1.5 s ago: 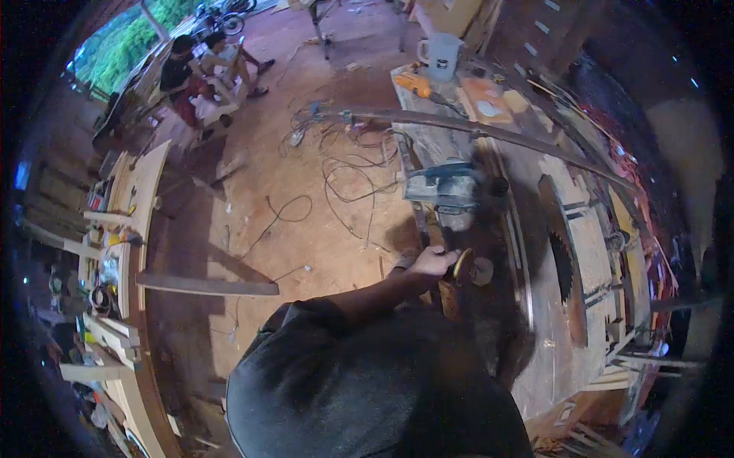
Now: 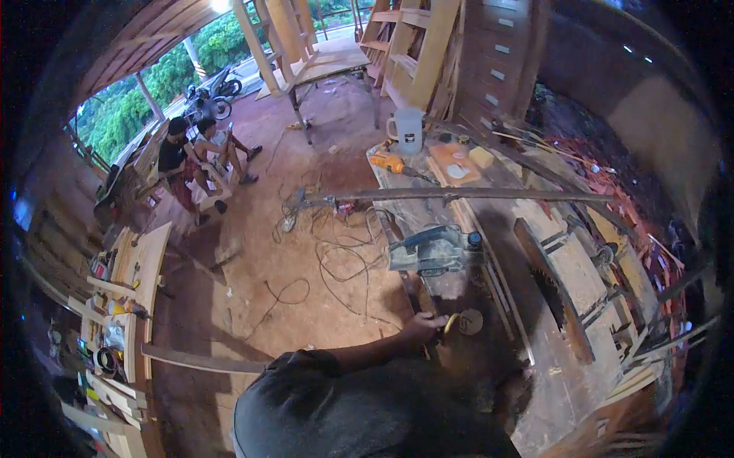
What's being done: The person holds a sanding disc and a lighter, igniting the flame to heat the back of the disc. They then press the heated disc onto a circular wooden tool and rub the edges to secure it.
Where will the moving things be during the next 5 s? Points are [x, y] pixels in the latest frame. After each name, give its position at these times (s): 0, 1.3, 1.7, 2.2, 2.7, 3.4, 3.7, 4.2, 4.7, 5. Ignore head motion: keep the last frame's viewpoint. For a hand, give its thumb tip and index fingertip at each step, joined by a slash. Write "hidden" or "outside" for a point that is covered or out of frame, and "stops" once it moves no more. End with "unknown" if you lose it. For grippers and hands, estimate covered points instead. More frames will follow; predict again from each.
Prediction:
left hand: [444, 311]/[447, 319] [448, 311]/[456, 315] [448, 318]/[449, 324] [446, 320]/[448, 325] [444, 321]/[445, 326] [446, 317]/[453, 320] [441, 320]/[447, 323] [441, 325]/[443, 329] [445, 347]/[446, 331] [436, 328]/[439, 326]
right hand: [522, 369]/[520, 364] [506, 366]/[520, 364] [506, 367]/[519, 365] [512, 364]/[524, 360] [507, 364]/[519, 360] [499, 365]/[509, 361] [498, 366]/[508, 360] [499, 364]/[507, 361] [502, 366]/[510, 359] [508, 360]/[517, 351]

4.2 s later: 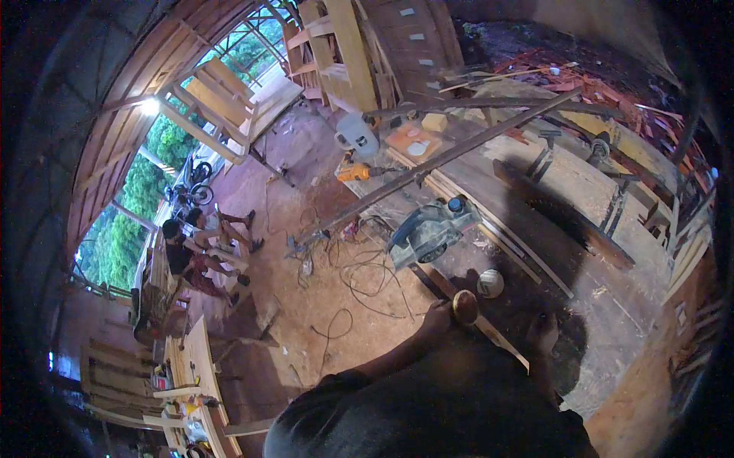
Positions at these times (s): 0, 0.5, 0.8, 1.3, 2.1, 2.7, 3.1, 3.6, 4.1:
left hand: [454, 303]/[460, 305] [466, 322]/[463, 306] [454, 306]/[457, 303] [454, 296]/[460, 296] stops

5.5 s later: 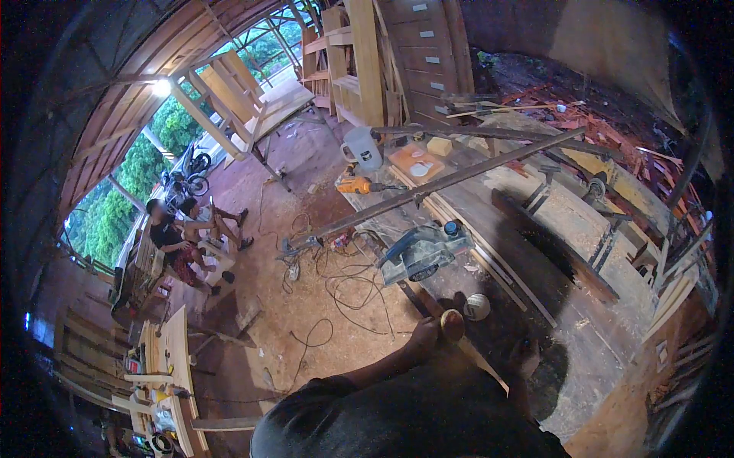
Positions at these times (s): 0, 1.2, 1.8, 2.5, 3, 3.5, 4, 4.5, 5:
right hand: [519, 337]/[528, 328] [522, 339]/[527, 334] [522, 339]/[528, 332] [522, 338]/[527, 336] [522, 339]/[527, 333] [521, 339]/[527, 331] [524, 341]/[528, 334] [520, 335]/[528, 323] [530, 349]/[539, 339]

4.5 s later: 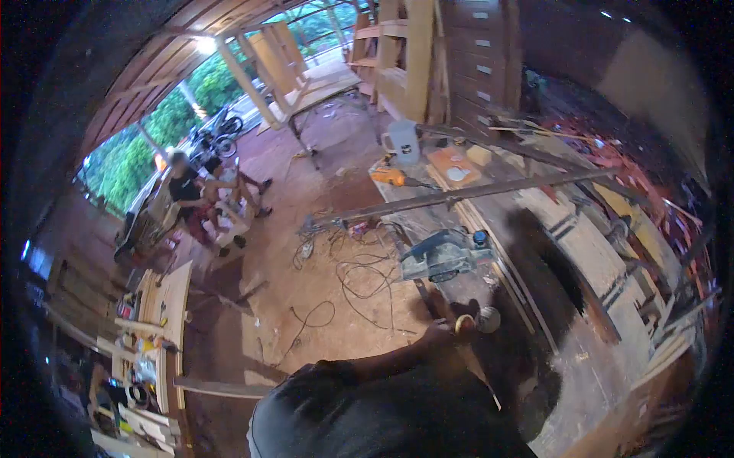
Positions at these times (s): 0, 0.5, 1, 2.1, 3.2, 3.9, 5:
right hand: [523, 355]/[533, 345] [531, 371]/[541, 363] [537, 383]/[546, 377] [538, 354]/[544, 349] [534, 354]/[538, 349] [531, 357]/[535, 356] [526, 355]/[534, 352]

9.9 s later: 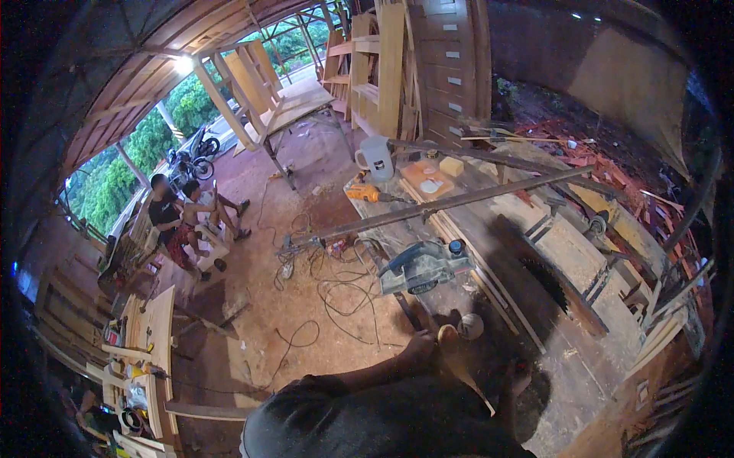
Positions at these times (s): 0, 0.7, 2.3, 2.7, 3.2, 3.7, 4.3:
round sanding pad with yellow rim: [447, 337] [446, 337] [329, 324] [235, 340] [196, 377] [182, 394] [141, 398]
red lighter: hidden hidden hidden [343, 330] [218, 340] [155, 308] [110, 354]
left hand: [437, 340]/[442, 335] [439, 345]/[444, 337] [319, 322]/[329, 320] [228, 342]/[230, 334] [191, 383]/[192, 375] [180, 399]/[180, 395] [141, 404]/[143, 403]
right hand: [513, 357]/[520, 355] [518, 359]/[521, 358] [429, 349]/[434, 343] [339, 336]/[343, 330] [218, 338]/[218, 338] [150, 307]/[151, 311] [112, 352]/[112, 353]

